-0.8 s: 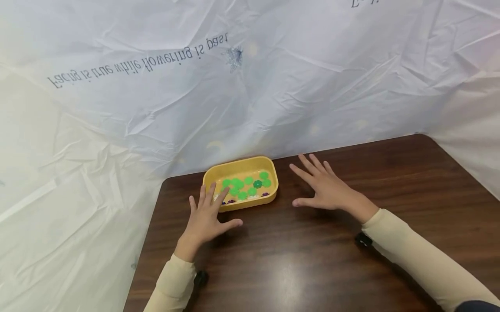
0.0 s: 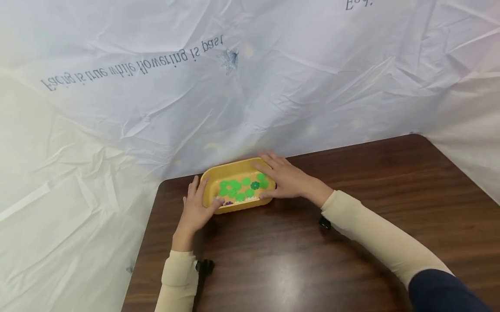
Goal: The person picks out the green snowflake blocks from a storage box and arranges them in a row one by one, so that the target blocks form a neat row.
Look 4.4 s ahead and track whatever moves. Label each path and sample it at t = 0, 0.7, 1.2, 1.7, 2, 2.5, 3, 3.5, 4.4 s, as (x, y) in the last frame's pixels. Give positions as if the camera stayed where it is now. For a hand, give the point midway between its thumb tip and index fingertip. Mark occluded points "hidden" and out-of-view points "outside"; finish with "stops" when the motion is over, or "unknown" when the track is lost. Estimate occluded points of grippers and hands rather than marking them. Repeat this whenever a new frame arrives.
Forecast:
left hand: (215, 188) (201, 179) (203, 182) (203, 184) (203, 185) (203, 182) (204, 184) (204, 194) (203, 194)
right hand: (257, 180) (240, 178) (244, 186) (251, 193) (249, 191) (247, 194) (245, 194) (250, 198) (252, 197)

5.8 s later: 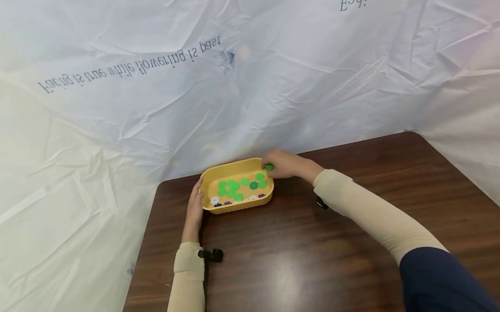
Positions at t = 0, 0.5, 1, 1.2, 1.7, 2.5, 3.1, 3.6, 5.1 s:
light green snowflake block: (269, 167) (280, 168) (281, 171) (284, 172) (285, 172) (286, 174) stops
dark green snowflake block: (254, 185) (254, 185) (254, 185) (254, 185) (254, 185) (254, 185) (252, 185) (249, 182) (256, 172)
right hand: (266, 172) (279, 173) (281, 177) (284, 177) (284, 178) (257, 187) (255, 190) (249, 188) (254, 177)

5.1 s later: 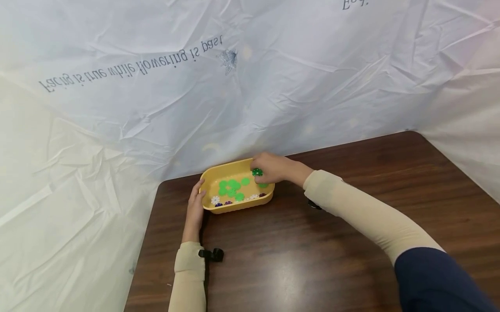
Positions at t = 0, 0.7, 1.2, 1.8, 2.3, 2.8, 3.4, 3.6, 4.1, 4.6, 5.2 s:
dark green snowflake block: (257, 172) (280, 167) (296, 169) (299, 172) stops
light green snowflake block: (263, 185) (263, 185) (263, 185) (263, 185) (263, 185) (263, 185) (263, 185) hidden hidden hidden (256, 178)
right hand: (255, 177) (276, 172) (295, 175) (298, 177) (299, 177) (296, 174) (260, 175) (263, 184) (262, 186) (261, 188) (252, 181)

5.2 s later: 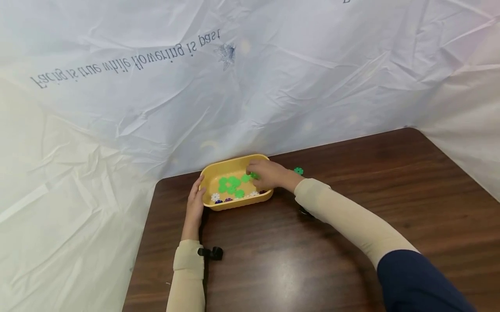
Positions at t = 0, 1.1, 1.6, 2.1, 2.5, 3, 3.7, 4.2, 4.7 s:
light green snowflake block: (255, 176) (294, 165) (305, 167) stops
right hand: (251, 179) (291, 168) (303, 172) (310, 172) (309, 173) (308, 169) (266, 169) (242, 191) (249, 191)

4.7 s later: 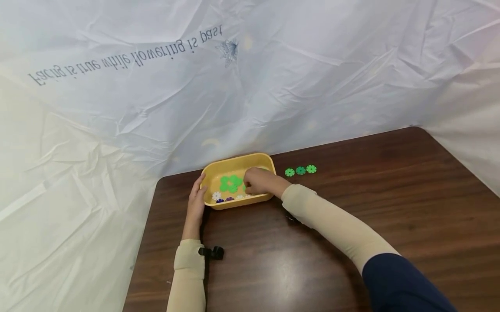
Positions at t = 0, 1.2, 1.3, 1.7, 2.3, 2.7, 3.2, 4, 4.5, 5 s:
light green snowflake block: (245, 187) (243, 182) (245, 180) (253, 177) (275, 172) (294, 166) (314, 163) (323, 165) (323, 166) hidden
right hand: (251, 191) (241, 185) (241, 183) (249, 181) (272, 177) (290, 170) (312, 166) (322, 168) (323, 171) (300, 166)

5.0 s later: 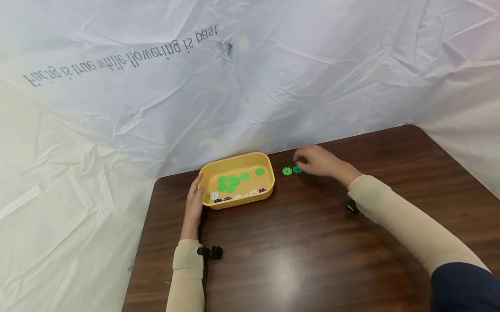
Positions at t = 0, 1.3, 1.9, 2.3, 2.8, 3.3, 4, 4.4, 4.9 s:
light green snowflake block: (260, 171) hidden hidden (254, 176) (254, 176) (253, 174) (256, 169) (270, 161) (289, 160)
right hand: (297, 164) (260, 178) (258, 179) (259, 180) (257, 178) (256, 178) (252, 172) (267, 166) (286, 164)

